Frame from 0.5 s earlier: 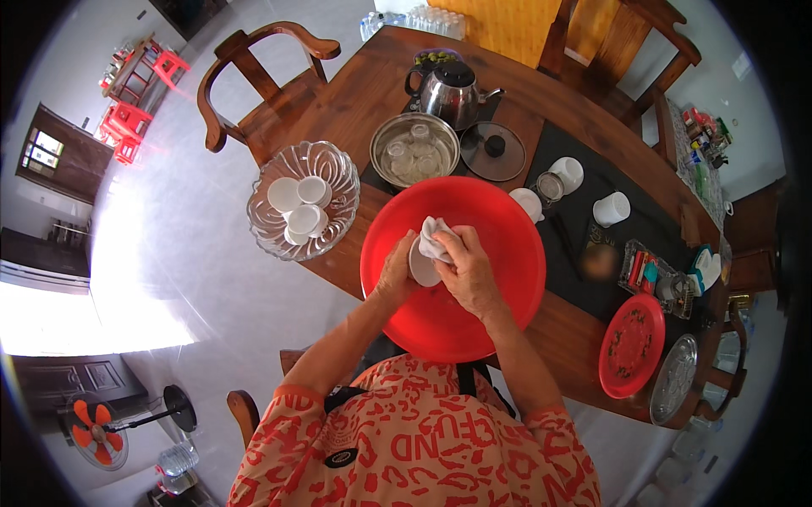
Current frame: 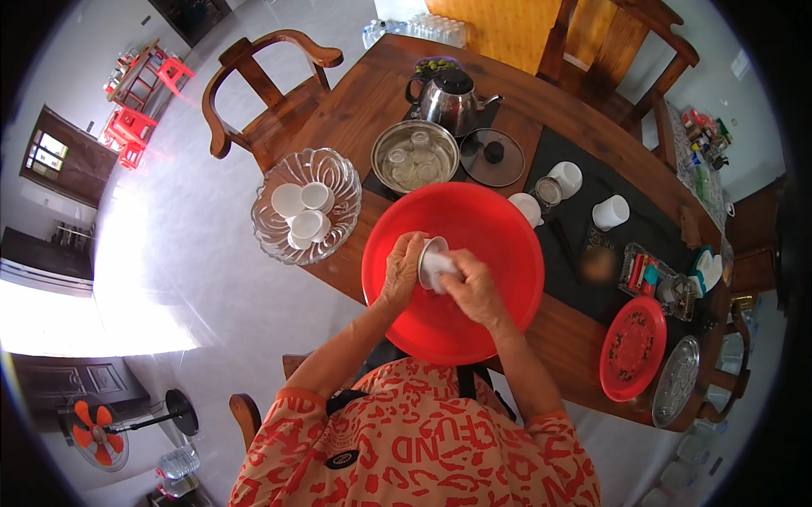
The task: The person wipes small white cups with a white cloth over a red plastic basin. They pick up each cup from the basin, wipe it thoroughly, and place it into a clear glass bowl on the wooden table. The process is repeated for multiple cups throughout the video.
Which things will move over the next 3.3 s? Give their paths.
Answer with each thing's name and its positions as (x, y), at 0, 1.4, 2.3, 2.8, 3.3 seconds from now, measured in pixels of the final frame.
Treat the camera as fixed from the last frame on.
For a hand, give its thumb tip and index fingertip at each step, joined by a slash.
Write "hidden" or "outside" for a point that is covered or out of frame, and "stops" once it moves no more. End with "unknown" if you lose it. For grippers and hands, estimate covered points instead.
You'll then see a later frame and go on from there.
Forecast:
small white cup: (433, 262) (435, 265) (438, 254) (451, 261) (445, 264)
white cloth: (439, 267) (455, 240) (446, 265) (468, 287) (470, 291)
left hand: (414, 235)/(428, 238) (432, 258)/(437, 244) (425, 244)/(435, 225) (442, 255)/(451, 232) (431, 267)/(428, 238)
right hand: (446, 276)/(441, 254) (469, 250)/(459, 235) (449, 275)/(434, 257) (469, 268)/(464, 262) (464, 257)/(462, 264)

